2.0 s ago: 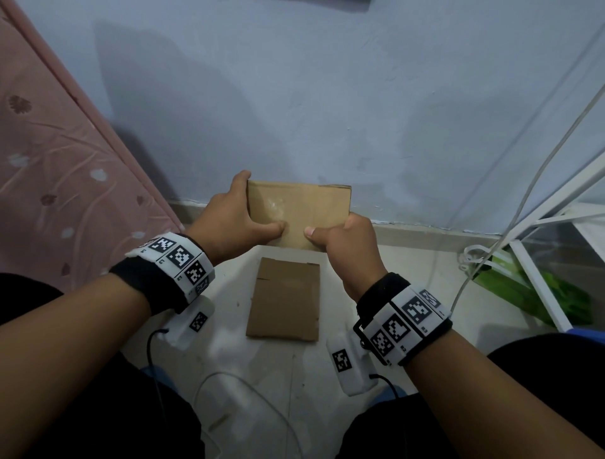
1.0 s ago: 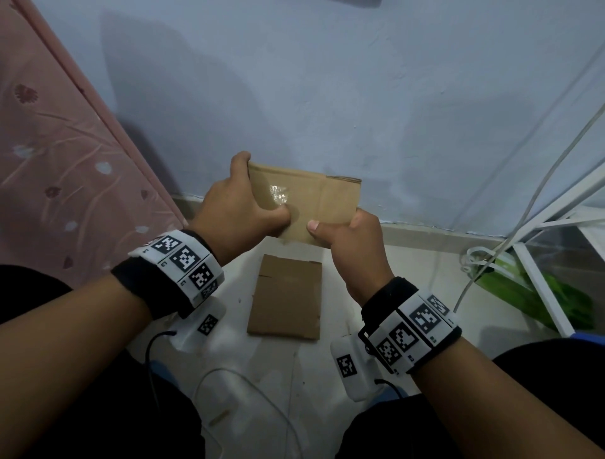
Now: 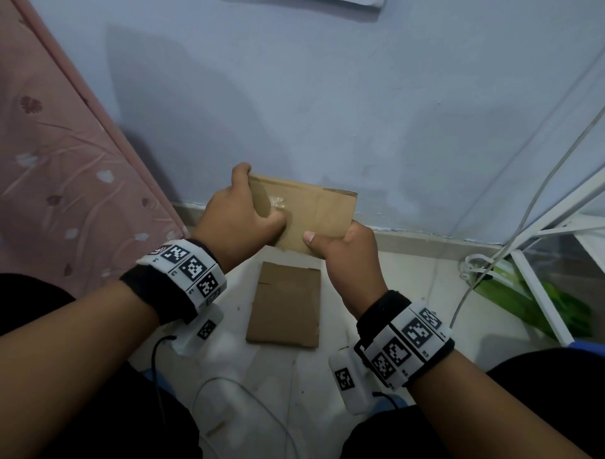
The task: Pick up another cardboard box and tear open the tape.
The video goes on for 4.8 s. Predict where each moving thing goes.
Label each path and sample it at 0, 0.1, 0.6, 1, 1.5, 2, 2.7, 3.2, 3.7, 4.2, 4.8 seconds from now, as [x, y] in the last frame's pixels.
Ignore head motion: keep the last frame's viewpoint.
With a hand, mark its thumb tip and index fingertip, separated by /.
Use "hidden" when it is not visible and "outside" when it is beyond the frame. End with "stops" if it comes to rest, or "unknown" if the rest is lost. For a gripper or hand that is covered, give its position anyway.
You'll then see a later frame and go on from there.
brown cardboard box with clear tape: [302, 215] [300, 214] [303, 211] [302, 212] [301, 211] [302, 213] [301, 214] [312, 206] [308, 207] [305, 212] [304, 214]
left hand: [274, 207]/[247, 167] [264, 207]/[245, 168] [291, 204]/[259, 166] [295, 205]/[254, 162] [286, 205]/[258, 165] [276, 186]/[257, 162] [286, 201]/[256, 168] [288, 192]/[266, 158] [291, 207]/[259, 158] [285, 209]/[252, 161] [287, 205]/[259, 169]
right hand: [305, 234]/[308, 230] [304, 232]/[307, 230] [311, 230]/[311, 221] [308, 231]/[310, 222] [308, 230]/[311, 221] [308, 230]/[312, 223] [304, 235]/[308, 224] [321, 210]/[332, 202] [315, 219]/[320, 213] [311, 222]/[316, 219] [310, 220]/[316, 223]

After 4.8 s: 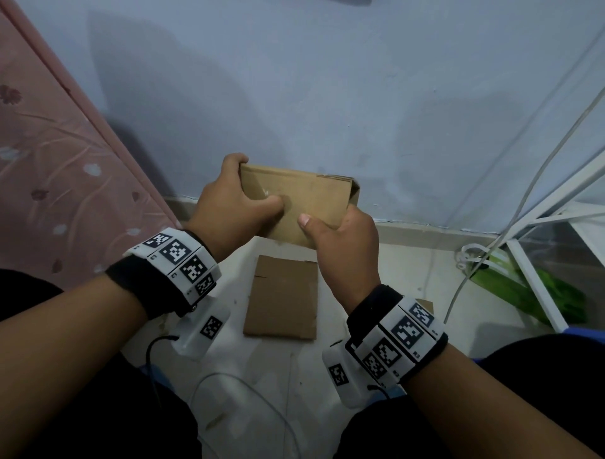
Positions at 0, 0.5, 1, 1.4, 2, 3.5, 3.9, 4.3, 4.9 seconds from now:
brown cardboard box with clear tape: [298, 204] [296, 202] [301, 203] [306, 201] [309, 195] [322, 193] [290, 198] [296, 204] [295, 201]
left hand: [280, 196]/[250, 159] [281, 189]/[244, 154] [281, 183]/[252, 157] [258, 168]/[254, 151] [213, 139]/[228, 169] [322, 238]/[299, 160] [322, 218]/[267, 193] [314, 199]/[264, 199] [306, 206]/[257, 195]
right hand: [303, 211]/[310, 213] [304, 213]/[309, 206] [313, 213]/[315, 202] [315, 208]/[319, 197] [326, 199]/[331, 184] [280, 271]/[286, 235] [291, 309]/[280, 283] [282, 307]/[273, 268] [279, 286]/[270, 281]

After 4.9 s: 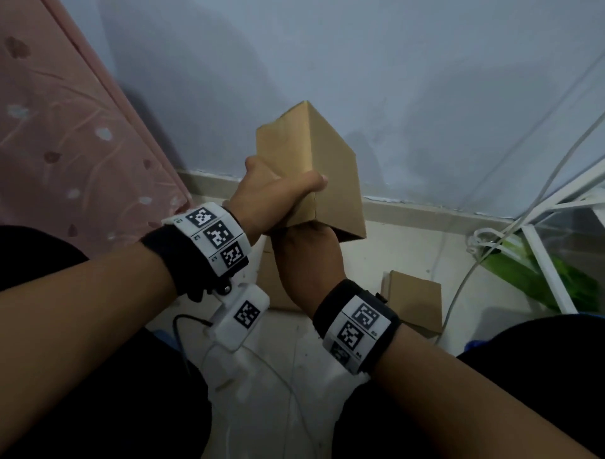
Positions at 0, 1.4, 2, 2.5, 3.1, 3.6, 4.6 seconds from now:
brown cardboard box with clear tape: [311, 172] [307, 161] [363, 73] [340, 94] [331, 114] [323, 131] [319, 152]
left hand: [324, 176]/[272, 165] [296, 200]/[296, 119] [343, 111]/[348, 30] [327, 131]/[328, 50] [314, 157]/[314, 75] [302, 175]/[299, 108] [299, 191]/[300, 131]
right hand: [291, 259]/[282, 253] [305, 170]/[325, 143] [365, 65]/[390, 52] [340, 95]/[363, 77] [326, 135]/[340, 108] [317, 149]/[334, 131] [312, 156]/[331, 140]

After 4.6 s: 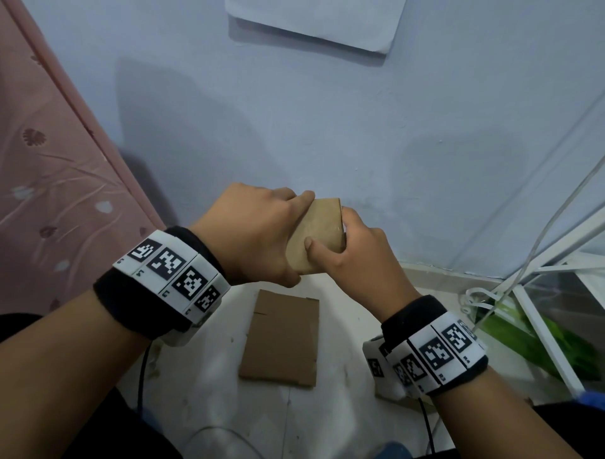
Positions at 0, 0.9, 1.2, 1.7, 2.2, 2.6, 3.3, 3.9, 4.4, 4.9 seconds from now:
brown cardboard box with clear tape: [314, 234] [318, 236] [318, 237] [319, 239] [319, 240] [320, 238] [298, 256] [307, 228] [329, 213] [341, 225]
left hand: [294, 274]/[296, 214] [300, 277]/[304, 209] [298, 278]/[307, 206] [298, 279]/[309, 208] [297, 282]/[308, 208] [299, 277]/[306, 208] [325, 255]/[310, 187] [311, 204]/[289, 178] [295, 178]/[284, 196] [310, 216]/[268, 233]
right hand: [307, 238]/[325, 220] [316, 233]/[331, 220] [314, 231]/[335, 224] [316, 235]/[338, 224] [316, 235]/[335, 224] [309, 228]/[332, 223] [312, 234]/[323, 201] [329, 212]/[361, 199] [357, 209]/[345, 206] [362, 204]/[353, 203]

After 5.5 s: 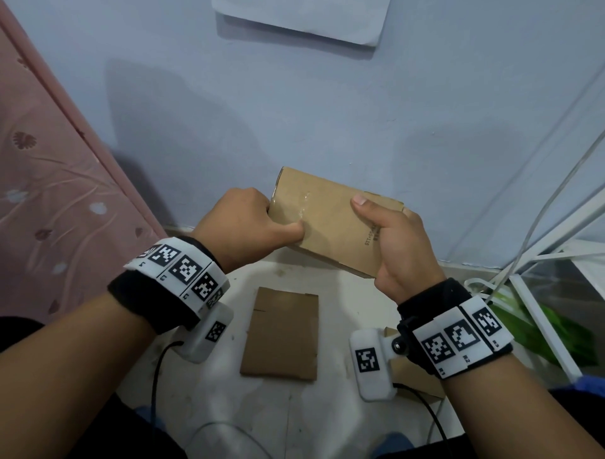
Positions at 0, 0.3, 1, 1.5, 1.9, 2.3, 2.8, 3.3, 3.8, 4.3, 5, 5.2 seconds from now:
left hand: [299, 224]/[257, 227] [302, 222]/[255, 231] [303, 217]/[252, 230] [303, 220]/[256, 239] [303, 222]/[259, 242] [299, 220]/[263, 238] [302, 218]/[261, 238] [300, 211]/[257, 241] [304, 220]/[265, 247] [307, 211]/[272, 245] [301, 214]/[263, 244] [301, 215]/[265, 247]
right hand: [353, 199]/[345, 202] [353, 201]/[342, 204] [349, 204]/[343, 206] [347, 204]/[345, 218] [349, 205]/[349, 223] [350, 206]/[347, 222] [349, 204]/[348, 222] [346, 201]/[350, 225] [346, 202]/[354, 228] [350, 204]/[350, 222] [345, 203]/[353, 231] [342, 202]/[351, 231]

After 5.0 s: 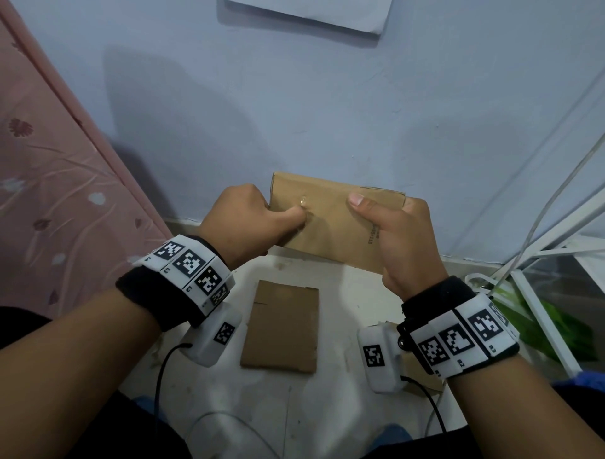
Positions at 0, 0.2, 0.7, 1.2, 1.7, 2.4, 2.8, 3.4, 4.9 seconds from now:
brown cardboard box with clear tape: [336, 221] [335, 223] [334, 223] [337, 217] [334, 226] [334, 224] [340, 209] [332, 213] [329, 232]
left hand: [302, 206]/[264, 236] [302, 207]/[266, 239] [299, 204]/[267, 237] [327, 210]/[288, 205] [292, 182]/[272, 212] [289, 176]/[258, 215] [266, 169]/[276, 187] [264, 130]/[234, 185] [269, 203]/[269, 210]
right hand: [347, 194]/[355, 223] [344, 193]/[353, 223] [342, 194]/[353, 226] [354, 197]/[347, 199] [357, 200]/[346, 200] [357, 198]/[344, 198] [371, 191]/[357, 188] [362, 192]/[349, 190] [350, 208]/[344, 216]

